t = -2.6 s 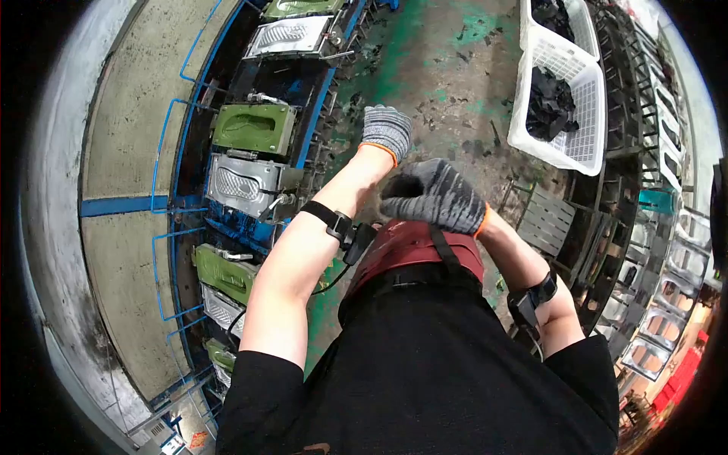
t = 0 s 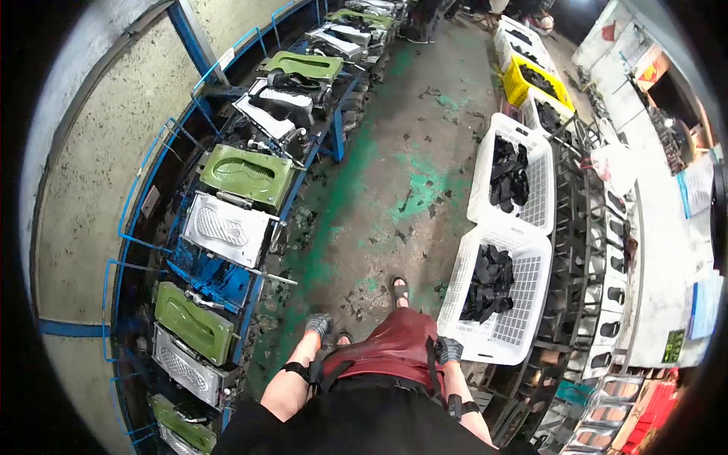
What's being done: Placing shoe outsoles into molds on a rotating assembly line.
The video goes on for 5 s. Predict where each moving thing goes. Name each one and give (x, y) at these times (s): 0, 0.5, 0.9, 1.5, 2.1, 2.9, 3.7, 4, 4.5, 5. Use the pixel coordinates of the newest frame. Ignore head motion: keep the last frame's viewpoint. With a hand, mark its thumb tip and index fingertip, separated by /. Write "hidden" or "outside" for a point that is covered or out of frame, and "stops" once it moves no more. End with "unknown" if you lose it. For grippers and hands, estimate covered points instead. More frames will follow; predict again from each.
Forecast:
black sandal upper with insole: (291, 86) (291, 86) (296, 87) (267, 75) (299, 117) (287, 110) (287, 99) (288, 104) (289, 102) (283, 114)
textured metal shoe last: (284, 100) (284, 100) (284, 100) (294, 118) hidden hidden hidden hidden hidden hidden
hinged silver mold frame: (271, 111) (271, 111) (271, 111) (271, 111) (271, 111) (271, 111) (285, 93) (285, 94) (291, 109) (285, 118)
left hand: (335, 318)/(334, 320) (335, 126)/(329, 120) (327, 103)/(326, 102) (293, 110)/(285, 118) (287, 125)/(287, 140) (300, 119)/(293, 125) (295, 106)/(279, 114) (290, 92)/(274, 92) (298, 89)/(276, 90) (264, 165)/(263, 166)
right hand: (439, 339)/(440, 340) (396, 166)/(398, 173) (336, 99)/(337, 88) (281, 80)/(291, 80) (297, 113)/(302, 113) (287, 107)/(284, 112) (315, 116)/(298, 103) (332, 120)/(314, 106) (352, 127)/(350, 130) (351, 119)/(334, 124)

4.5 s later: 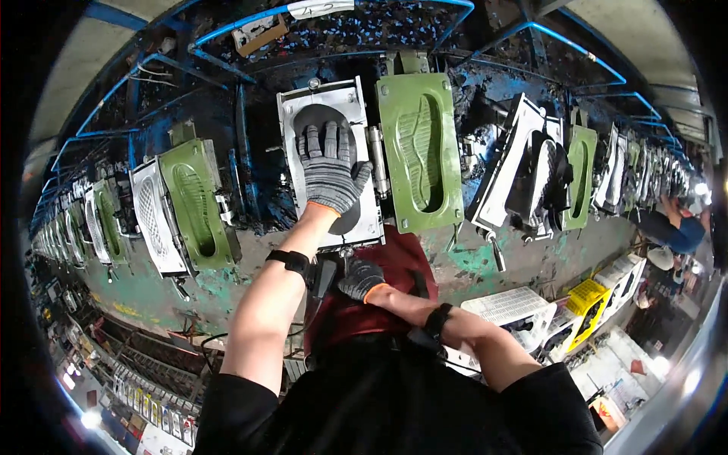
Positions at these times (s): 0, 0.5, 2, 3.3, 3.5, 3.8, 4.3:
black sandal upper with insole: (328, 168) (314, 164) stops
black sandal upper with insole: (557, 176) (557, 176) (568, 152) (517, 172) (502, 189) (504, 194) (522, 169)
hinged silver mold frame: (330, 166) (311, 168) (393, 159) stops
left hand: (362, 167)/(339, 127) (252, 167)/(260, 154) (537, 165)/(525, 152) (523, 147)/(500, 139) (504, 181)/(484, 181) (504, 173)/(496, 168) (519, 146)/(508, 142)
right hand: (339, 280)/(345, 265) (349, 275)/(333, 253) (578, 178)/(578, 188) (529, 173)/(527, 172) (518, 203)/(515, 204) (523, 196)/(521, 196) (536, 193)/(538, 191)

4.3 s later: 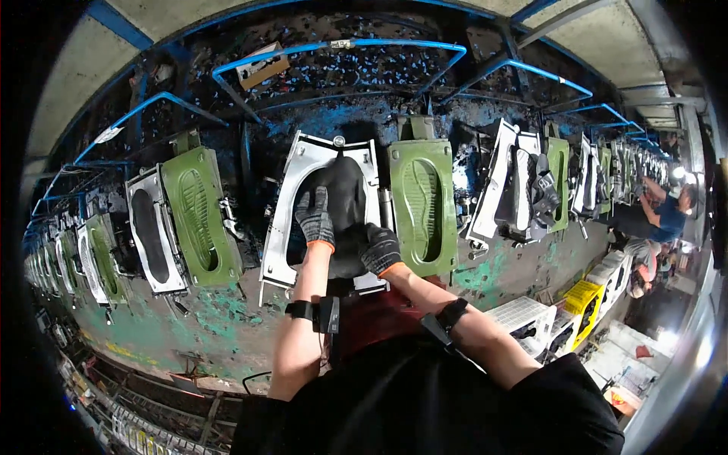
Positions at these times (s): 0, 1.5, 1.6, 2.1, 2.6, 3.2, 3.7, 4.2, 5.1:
black sandal upper with insole: (345, 210) (342, 222) (340, 221) (368, 216) (332, 221) stops
black sandal upper with insole: (543, 191) (543, 191) (543, 191) (543, 191) (543, 191) (543, 191) (546, 187) (505, 207) (516, 188)
textured metal shoe last: (522, 188) (522, 188) (522, 188) (522, 188) (522, 188) (522, 188) (498, 190) hidden hidden
hinged silver mold frame: (325, 212) (342, 223) (341, 221) (356, 208) (325, 219) (347, 212) stops
left hand: (323, 187)/(318, 184) (368, 213)/(359, 186) (373, 224)/(360, 187) (383, 205)/(362, 172) (267, 238)/(259, 232) (543, 233)/(550, 224) (492, 156)/(490, 157) (484, 228)/(471, 208) (511, 186)/(494, 184)
right hand: (360, 237)/(365, 234) (337, 305)/(354, 268) (342, 315)/(354, 279) (355, 316)/(354, 300) (361, 322)/(343, 301) (532, 242)/(538, 236) (551, 201)/(552, 208) (491, 225)/(499, 229) (524, 199)/(523, 201)

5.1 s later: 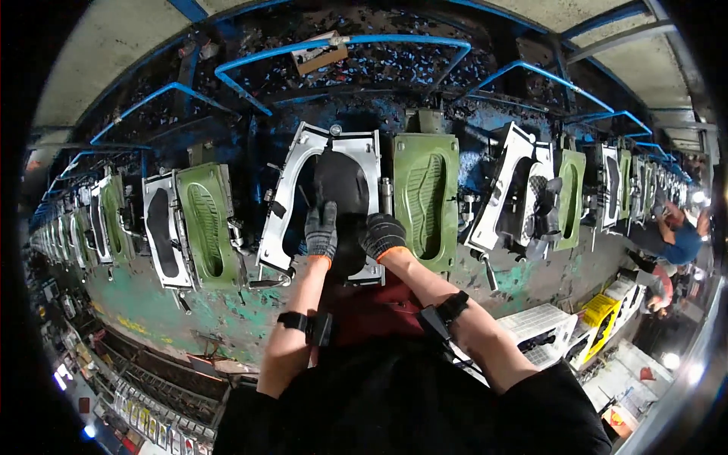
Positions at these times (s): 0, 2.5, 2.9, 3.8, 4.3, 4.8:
black sandal upper with insole: (342, 207) (363, 211) stops
black sandal upper with insole: (548, 207) (548, 207) (553, 213) (519, 208) (523, 213) (532, 199)
hinged silver mold frame: (325, 205) (360, 207) stops
hinged silver mold frame: (512, 193) (512, 193) (512, 193) (507, 188) (492, 196) (492, 196)
left hand: (333, 204)/(322, 200) (300, 213)/(295, 207) (534, 242)/(550, 217) (507, 234)/(497, 215) (513, 194)/(504, 188) (506, 231)/(500, 214)
right hand: (358, 222)/(367, 223) (376, 306)/(367, 288) (530, 259)/(534, 254) (500, 240)/(494, 236) (531, 213)/(531, 209) (527, 209)/(519, 198)

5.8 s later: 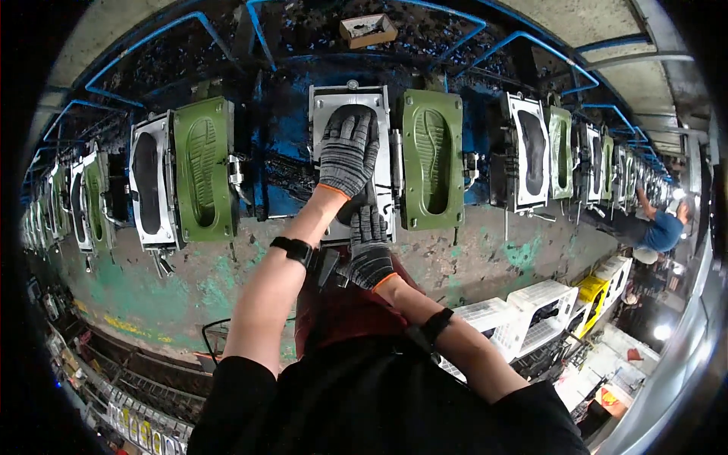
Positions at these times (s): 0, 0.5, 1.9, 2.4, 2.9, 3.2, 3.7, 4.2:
black sandal upper with insole: (353, 163) (358, 163) (357, 165) (538, 159) hidden hidden hidden hidden
left hand: (371, 145)/(362, 116) (385, 169)/(374, 126) (374, 138)/(372, 112) (521, 206)/(516, 195) (558, 247)/(555, 247) (586, 269)/(583, 268) (605, 266)/(603, 266) (621, 272)/(618, 272)
right hand: (332, 255)/(357, 210) (339, 278)/(350, 249) (437, 283)/(436, 273) (528, 296)/(524, 294) (517, 333)/(514, 331) (532, 330)/(531, 329) (579, 309)/(578, 310) (596, 298)/(594, 299)

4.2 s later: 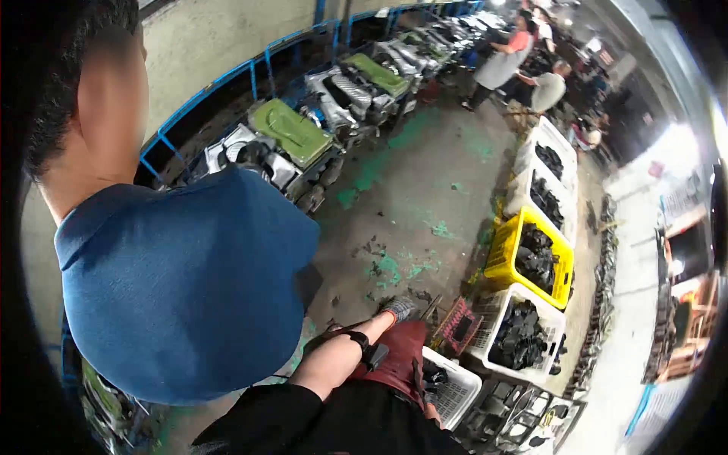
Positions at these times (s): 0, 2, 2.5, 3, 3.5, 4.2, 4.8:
black sandal upper with insole: (255, 157) (255, 157) (239, 200) (209, 191) (249, 243) (231, 219) (234, 212)
textured metal shoe last: hidden (201, 166) (201, 166) (204, 195) hidden hidden hidden
hinged silver mold frame: (241, 157) (241, 157) (241, 157) (241, 157) (241, 157) (241, 157) (199, 184)
left hand: (412, 310)/(412, 308) (230, 207)/(223, 192) (225, 198)/(217, 201) (224, 218)/(217, 215) (212, 220)/(211, 223) (219, 214)/(216, 216) (245, 254)/(223, 247)
right hand: (414, 384)/(415, 385) (329, 216)/(336, 215) (240, 187)/(244, 182) (202, 191)/(213, 192) (215, 204)/(225, 202) (209, 202)/(207, 203) (217, 205)/(203, 203)

